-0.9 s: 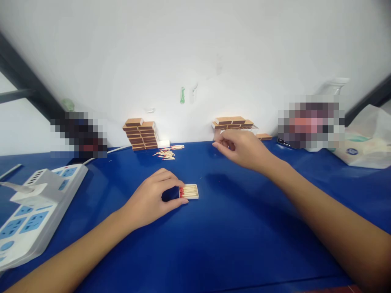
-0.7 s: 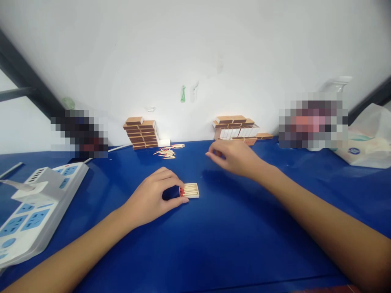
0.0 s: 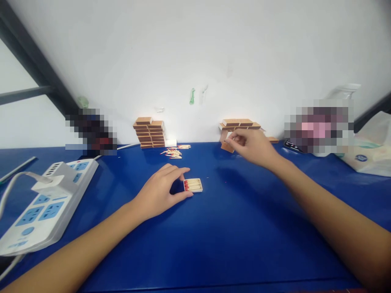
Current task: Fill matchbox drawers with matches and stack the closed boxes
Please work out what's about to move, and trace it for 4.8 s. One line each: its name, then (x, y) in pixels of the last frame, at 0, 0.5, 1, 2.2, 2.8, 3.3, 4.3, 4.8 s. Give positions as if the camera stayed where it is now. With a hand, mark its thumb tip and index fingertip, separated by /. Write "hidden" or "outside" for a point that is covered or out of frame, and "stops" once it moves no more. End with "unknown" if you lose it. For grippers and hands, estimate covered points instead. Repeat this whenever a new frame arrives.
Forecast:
matchbox drawer filled with matches: (193, 186) (191, 182) (191, 177) (190, 177) (190, 178) (192, 179) (193, 181) (193, 183)
left hand: (192, 194)/(192, 174) (190, 189)/(190, 177) (189, 184)/(189, 169) (189, 184)/(188, 168) (189, 185)/(189, 169) (190, 186)/(190, 170) (191, 188)/(191, 173) (191, 189)/(191, 175)
right hand: (226, 141)/(229, 145) (208, 136)/(209, 140) (232, 147)/(237, 150) (234, 146)/(234, 145) (240, 143)/(239, 142) (270, 132)/(267, 136) (271, 133)/(286, 128) (275, 137)/(311, 128)

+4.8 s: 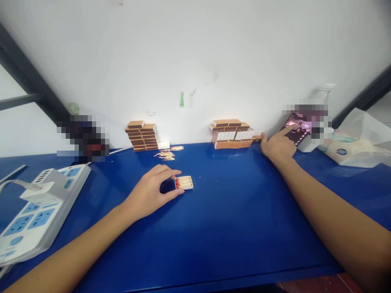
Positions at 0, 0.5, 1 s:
right hand: (263, 135)/(294, 126) (262, 135)/(292, 126) (255, 135)/(263, 133)

